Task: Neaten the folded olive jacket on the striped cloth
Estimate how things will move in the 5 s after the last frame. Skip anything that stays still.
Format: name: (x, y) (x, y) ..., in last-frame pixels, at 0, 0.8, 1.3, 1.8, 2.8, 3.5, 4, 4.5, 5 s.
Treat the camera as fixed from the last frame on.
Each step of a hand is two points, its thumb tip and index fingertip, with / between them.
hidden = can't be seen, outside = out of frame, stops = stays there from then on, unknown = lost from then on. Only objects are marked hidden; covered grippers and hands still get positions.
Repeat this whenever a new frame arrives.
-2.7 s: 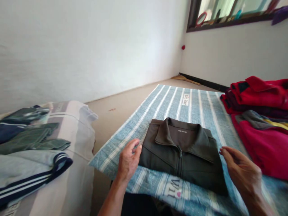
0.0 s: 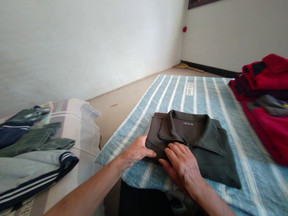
olive zip-up jacket: (189, 146) (188, 148) (188, 147) (187, 149) (188, 148) (187, 149) (185, 150) (186, 150) (184, 151)
left hand: (155, 155)/(158, 146) (156, 153)/(159, 144) (157, 156)/(160, 143) (156, 157)/(158, 144) (155, 152)/(157, 145) (155, 150)/(151, 143) (151, 155)/(150, 148) (148, 162)/(146, 161) (150, 156)/(144, 155)
right hand: (162, 158)/(164, 155) (160, 155)/(164, 152) (162, 153)/(164, 152) (163, 152)/(164, 151) (168, 155)/(164, 151) (166, 151)/(164, 150) (171, 169)/(165, 163) (166, 169)/(162, 164) (164, 160)/(162, 156)

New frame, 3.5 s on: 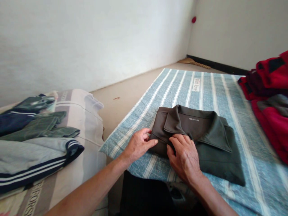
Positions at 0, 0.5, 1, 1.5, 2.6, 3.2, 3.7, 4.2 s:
left hand: (158, 142)/(155, 136) (155, 147)/(154, 140) (152, 154)/(149, 152) (154, 148)/(148, 147) unknown
right hand: (170, 145)/(168, 143) (175, 162)/(169, 155) (170, 161)/(165, 156) (167, 153)/(165, 148) (172, 148)/(170, 145) (172, 149)/(170, 145) (171, 148)/(169, 145) (169, 148)/(169, 145)

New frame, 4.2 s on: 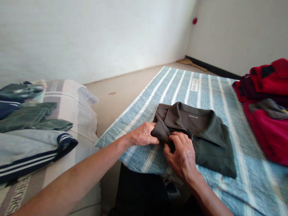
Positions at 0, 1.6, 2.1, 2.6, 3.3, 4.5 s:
left hand: (159, 142)/(160, 140) (156, 135)/(146, 142) unknown
right hand: (168, 143)/(168, 141) (165, 148)/(165, 139) (164, 142)/(166, 141) (166, 142)/(166, 138) (176, 154)/(170, 148) (165, 148)/(161, 143)

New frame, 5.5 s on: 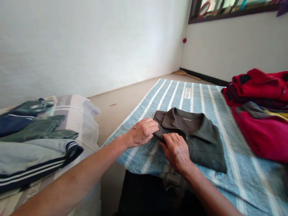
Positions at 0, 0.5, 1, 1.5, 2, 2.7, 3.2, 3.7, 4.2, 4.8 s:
olive zip-up jacket: (187, 138) (188, 130) (189, 125) (190, 126) (187, 129) (187, 130) (189, 131) (187, 136) (184, 138) (184, 137)
right hand: (162, 141)/(162, 139) (178, 122)/(178, 120) (189, 116)/(189, 116) (189, 117)/(188, 117) (183, 122)/(182, 122) (181, 122)/(180, 122) (184, 121)/(183, 121) (171, 130)/(172, 129) (163, 143)/(161, 141) (163, 143)/(163, 144)

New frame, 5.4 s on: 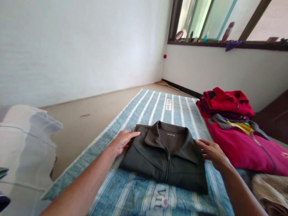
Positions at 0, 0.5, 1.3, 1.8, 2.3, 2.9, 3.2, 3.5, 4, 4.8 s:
olive zip-up jacket: (167, 157) (166, 156) (166, 129) (166, 129) (165, 128) (166, 128) (166, 126) (166, 126) (166, 127) (166, 128)
left hand: (142, 133)/(137, 136) (142, 137)/(142, 132) (147, 117)/(147, 113) (147, 114)/(146, 114) (147, 112)/(145, 112) (144, 117)/(143, 118) (144, 122)/(141, 125) (142, 127)/(139, 130) (140, 128)/(137, 127) (144, 137)/(141, 123)
right hand: (196, 140)/(197, 141) (186, 141)/(187, 142) (184, 119)/(185, 121) (185, 117)/(185, 119) (184, 116)/(184, 118) (185, 117)/(185, 116) (190, 119)/(191, 119) (190, 130)/(190, 131) (189, 131)/(190, 132) (153, 138)/(151, 136)

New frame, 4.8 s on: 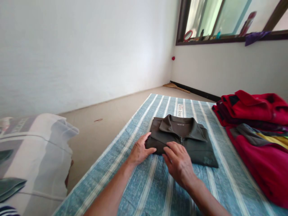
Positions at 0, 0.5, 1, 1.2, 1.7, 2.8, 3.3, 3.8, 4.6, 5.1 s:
olive zip-up jacket: (181, 140) (180, 141) (181, 140) (180, 141) (180, 141) (181, 140) (180, 140) (178, 139) (185, 162) (187, 194)
left hand: (155, 149)/(152, 133) (153, 147)/(148, 135) (153, 147)/(153, 139) (153, 147)/(153, 141) (153, 147)/(153, 144) (154, 146)/(151, 145) (153, 146)/(151, 145) (153, 146)/(151, 145) (148, 151)/(149, 150) (162, 206)/(159, 177)
right hand: (166, 154)/(164, 151) (159, 151)/(157, 149) (160, 150)/(157, 149) (159, 151)/(157, 149) (161, 151)/(157, 149) (160, 153)/(158, 148) (161, 151)/(158, 149) (175, 127)/(175, 125) unknown

